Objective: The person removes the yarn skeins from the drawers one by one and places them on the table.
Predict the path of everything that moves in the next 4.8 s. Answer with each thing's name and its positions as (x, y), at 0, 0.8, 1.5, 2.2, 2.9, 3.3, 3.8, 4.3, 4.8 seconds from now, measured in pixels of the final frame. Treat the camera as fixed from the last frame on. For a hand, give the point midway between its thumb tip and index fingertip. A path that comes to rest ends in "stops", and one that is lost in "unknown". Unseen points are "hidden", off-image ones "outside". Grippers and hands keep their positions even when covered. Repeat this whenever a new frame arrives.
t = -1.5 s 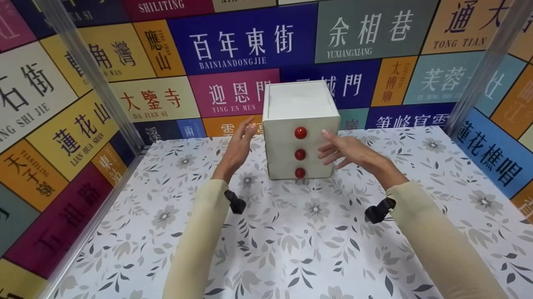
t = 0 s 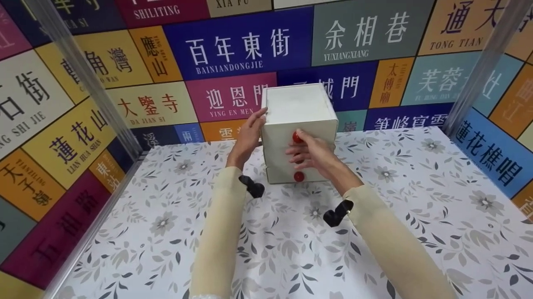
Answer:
white drawer with red knob: (300, 134) (300, 138) (301, 145) (301, 150) (303, 155) stops
right hand: (299, 134) (300, 141) (302, 154) (301, 167) (304, 175) (304, 178) (305, 182) (310, 189) (294, 161)

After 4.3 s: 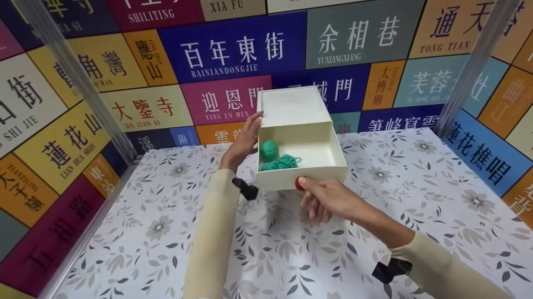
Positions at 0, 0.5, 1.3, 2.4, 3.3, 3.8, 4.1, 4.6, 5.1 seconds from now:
small green yarn ball: (269, 150) (269, 150) (269, 150) (272, 148) (325, 113) (358, 121) (365, 132) (360, 160) (363, 169)
right hand: (306, 190) (290, 162) (275, 138) (280, 148) (324, 110) (358, 119) (365, 129) (364, 155) (366, 164)

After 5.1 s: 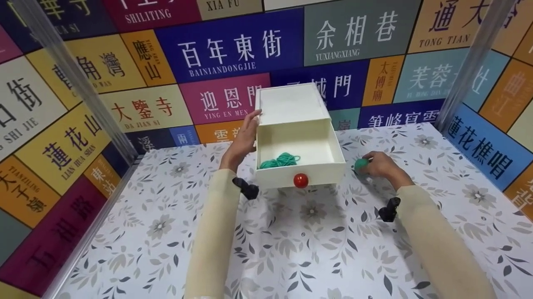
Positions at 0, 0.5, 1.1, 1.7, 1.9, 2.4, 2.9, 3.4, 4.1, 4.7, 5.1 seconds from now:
loose green yarn skein: (279, 161) (279, 161) (279, 161) (279, 161) (279, 161) (279, 161) (276, 162) (276, 162) (276, 155) (297, 135) (322, 117)
right hand: (366, 160) (364, 149) (355, 110) (312, 118) (298, 130) (285, 145) (284, 160) (286, 160) (283, 152) (304, 132) (329, 116)

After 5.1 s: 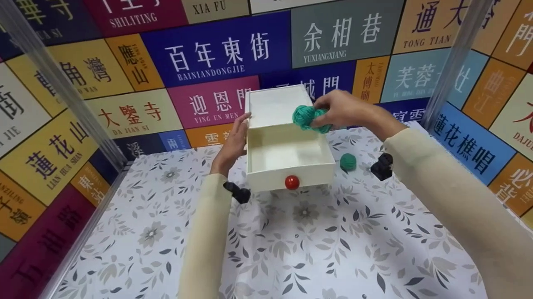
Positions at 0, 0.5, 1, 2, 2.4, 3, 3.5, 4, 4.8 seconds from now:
loose green yarn skein: (311, 119) (355, 118) (371, 137) (377, 158) stops
right hand: (318, 117) (359, 114) (380, 134) (387, 150) (383, 123) (357, 123) (325, 157) (300, 187) (293, 183)

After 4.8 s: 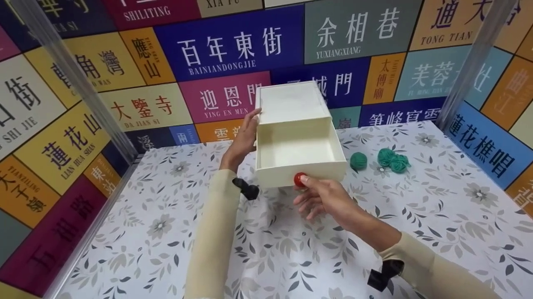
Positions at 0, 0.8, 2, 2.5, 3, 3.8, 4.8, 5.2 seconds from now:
white drawer with red knob: (301, 155) (299, 149) (294, 138) (294, 135) stops
right hand: (303, 180) (301, 165) (297, 139) (296, 135) (297, 137) (303, 154) (299, 161) (300, 170)

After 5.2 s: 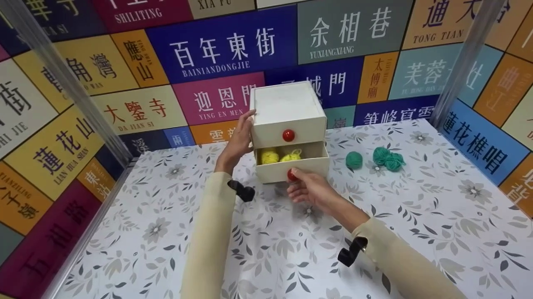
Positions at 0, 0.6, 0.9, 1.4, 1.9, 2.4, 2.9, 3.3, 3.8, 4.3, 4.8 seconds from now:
white drawer with red knob: (291, 164) (294, 173) (294, 177) (295, 181) stops
yellow yarn skein: (269, 156) (269, 156) (269, 156) (269, 156) (269, 156) (269, 156) (269, 156) (269, 156) (269, 156) (260, 179) (261, 169)
right hand: (296, 171) (297, 189) (298, 198) (299, 207) (300, 212) (299, 217) (283, 181) (278, 171) (275, 174) (271, 185) (269, 167)

